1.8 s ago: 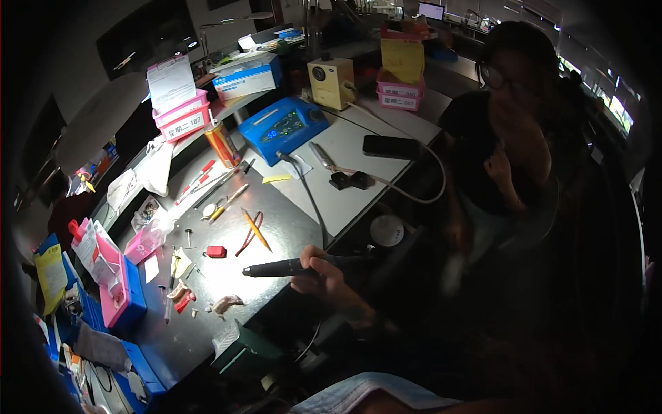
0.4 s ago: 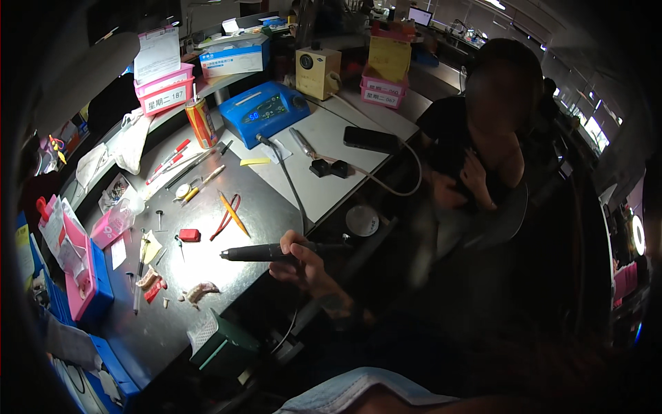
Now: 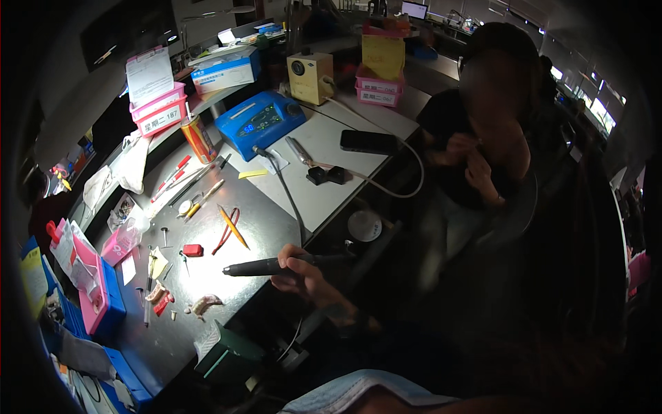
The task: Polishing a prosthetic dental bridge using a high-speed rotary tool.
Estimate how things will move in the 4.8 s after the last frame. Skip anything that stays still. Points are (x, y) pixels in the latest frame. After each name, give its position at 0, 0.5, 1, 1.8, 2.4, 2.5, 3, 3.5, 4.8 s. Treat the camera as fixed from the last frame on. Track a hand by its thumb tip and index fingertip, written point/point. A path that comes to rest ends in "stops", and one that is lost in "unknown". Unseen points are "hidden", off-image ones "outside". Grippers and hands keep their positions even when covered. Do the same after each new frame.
dark gray rotary handpiece: (269, 267) (268, 273) (267, 272) (272, 270) (277, 271) (296, 257) (290, 255) (304, 250) (285, 257)
left hand: (288, 251)/(282, 262) (267, 277)/(270, 283) (282, 255)/(280, 270) (302, 405)/(292, 386) unknown
right hand: (288, 262)/(281, 262) (286, 268)/(286, 275) (287, 265)/(287, 271) (306, 261)/(298, 269) (306, 260)/(301, 265) (319, 251)/(315, 256) (318, 246)/(309, 252) (328, 241)/(318, 252) (317, 246)/(299, 250)

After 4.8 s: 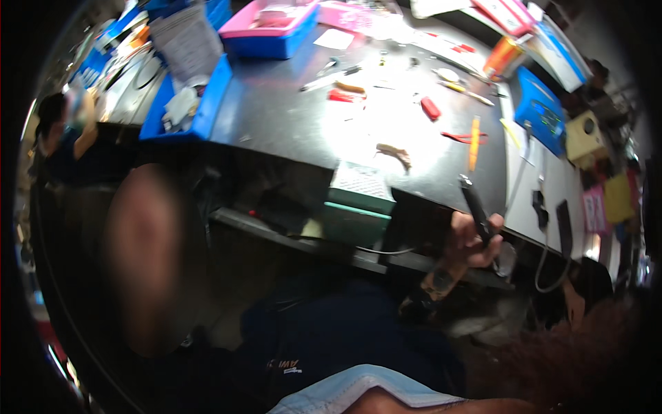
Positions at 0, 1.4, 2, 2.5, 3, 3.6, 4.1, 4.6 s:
dark gray rotary handpiece: (478, 213) (472, 190) (474, 186) (449, 152) (442, 151) (440, 139) (460, 197) (455, 196)
small pointed polishing bur: hidden hidden hidden (393, 61) (383, 92) (411, 82) (420, 136) (416, 134)
left hand: (140, 188)/(153, 168) (379, 118)/(391, 106) (395, 90)/(399, 84) (404, 64)/(407, 59) (391, 81)/(390, 76) (441, 116)/(443, 116) (386, 152)/(402, 128) (385, 152)/(404, 132)
right hand: (503, 241)/(493, 225) (447, 166)/(452, 161) (453, 165)/(455, 160) (446, 149)/(447, 134) (465, 173)/(448, 137) (441, 173)/(451, 136) (427, 162)/(434, 153) (421, 155)/(426, 147)

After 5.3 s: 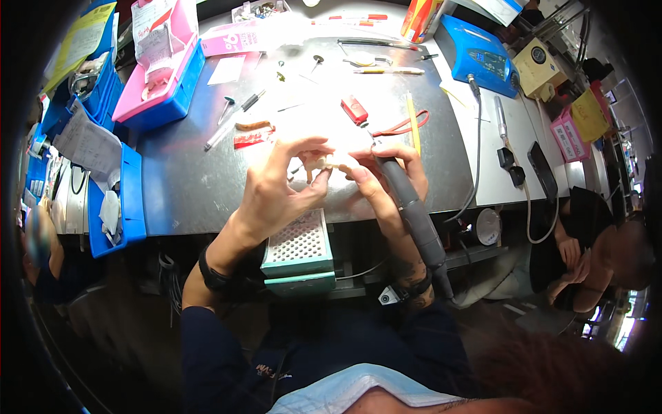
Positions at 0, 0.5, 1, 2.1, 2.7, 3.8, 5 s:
dark gray rotary handpiece: (412, 207) (414, 207) (416, 165) (403, 160) (398, 161) (313, 154) (425, 168)
curved dental model with bridge: (329, 165) (336, 173) (333, 187) stops
small pointed polishing bur: (366, 127) (370, 127) (360, 96) (304, 177) stops
left hand: (324, 170)/(320, 134) (325, 179)/(328, 140) (329, 155)/(358, 109) (242, 76)/(249, 66) (250, 66)/(260, 57) outside (247, 33)/(254, 3)
right hand: (357, 172)/(376, 149) (369, 167)/(382, 150) (390, 175)/(394, 158) (424, 158)/(412, 153) (417, 159)/(410, 157) (248, 199)/(270, 129) (428, 161)/(425, 153)

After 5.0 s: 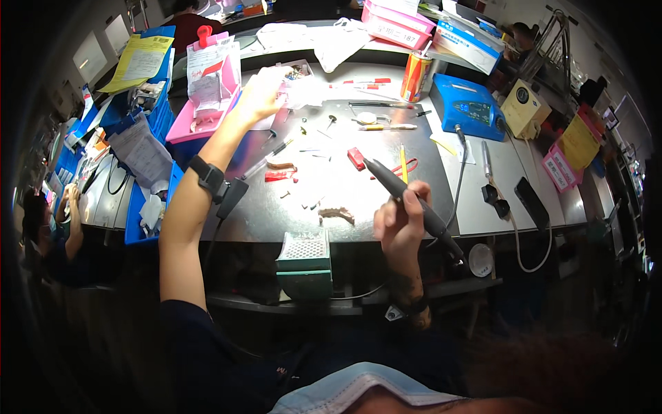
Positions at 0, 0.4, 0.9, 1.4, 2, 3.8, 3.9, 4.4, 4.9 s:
dark gray rotary handpiece: (408, 197) (409, 203) (405, 201) (406, 203) (401, 204) (375, 189) (378, 187) (377, 189) (349, 190)
clear plastic bottle with pink label: (286, 96) (288, 98) (253, 74) (257, 79) stops
green polishing wheel bur: hidden hidden hidden hidden hidden (302, 145) (305, 146) (322, 155) (299, 138)
left hand: (283, 92)/(290, 68) (284, 107)/(300, 80) (266, 76)/(238, 64) (280, 72)/(286, 66) (291, 79)/(292, 71) (310, 147)/(311, 132) (314, 147)/(316, 133) (325, 169)/(327, 142) (321, 169)/(321, 135)
right hand: (409, 192)/(407, 186) (411, 199)/(412, 195) (410, 198)/(407, 191) (409, 199)/(408, 191) (403, 204)/(405, 197) (408, 194)/(388, 182) (411, 192)/(390, 181) (406, 190)/(388, 183) (370, 206)/(355, 179)

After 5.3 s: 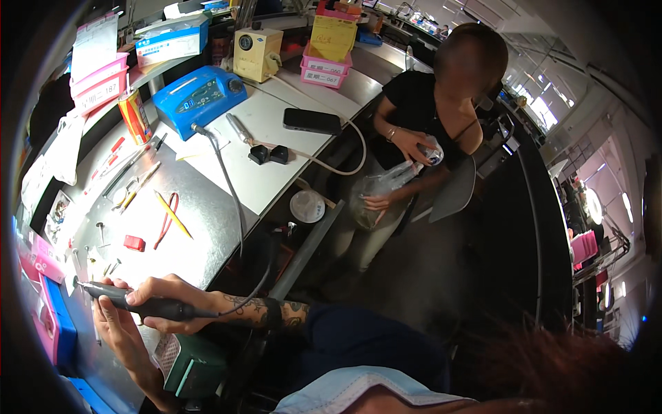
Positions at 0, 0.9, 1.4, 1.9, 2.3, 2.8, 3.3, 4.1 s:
dark gray rotary handpiece: (140, 303) (196, 278) (192, 275) (191, 269) (190, 277) (200, 279) (196, 277) (181, 298)
green polishing wheel bur: (76, 282) (134, 265) stops
left hand: (100, 298)/(105, 279) (159, 311)/(146, 296) (158, 298)/(154, 296) (156, 297)/(154, 296) (146, 292)/(136, 282) (142, 289)/(136, 282) (135, 300)/(129, 291) (146, 305)/(141, 298)
right hand: (150, 324)/(134, 299) (157, 285)/(154, 275) (156, 278)/(154, 267) (157, 272)/(155, 262) (153, 274)/(150, 255) (166, 282)/(160, 261) (155, 275)/(148, 256) (149, 285)/(144, 268)

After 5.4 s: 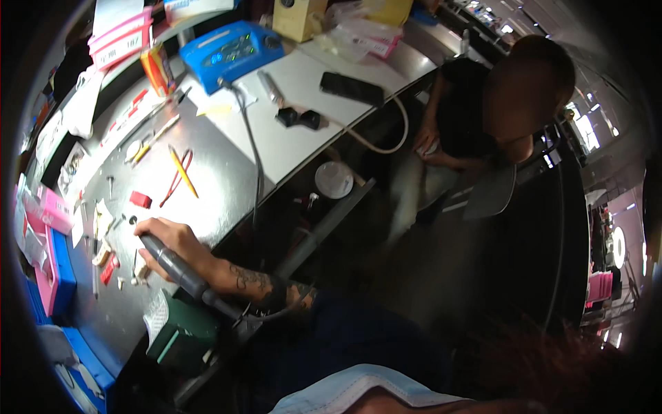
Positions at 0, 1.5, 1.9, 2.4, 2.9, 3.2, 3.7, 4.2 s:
dark gray rotary handpiece: (174, 266) (190, 261) (184, 260) (179, 260) stops
left hand: outside (227, 349)/(219, 342) (204, 340)/(195, 332) (178, 348)/(167, 341) (156, 365)/(143, 357) (147, 378)/(132, 370) (131, 398)/(115, 390) (101, 375)/(79, 357)

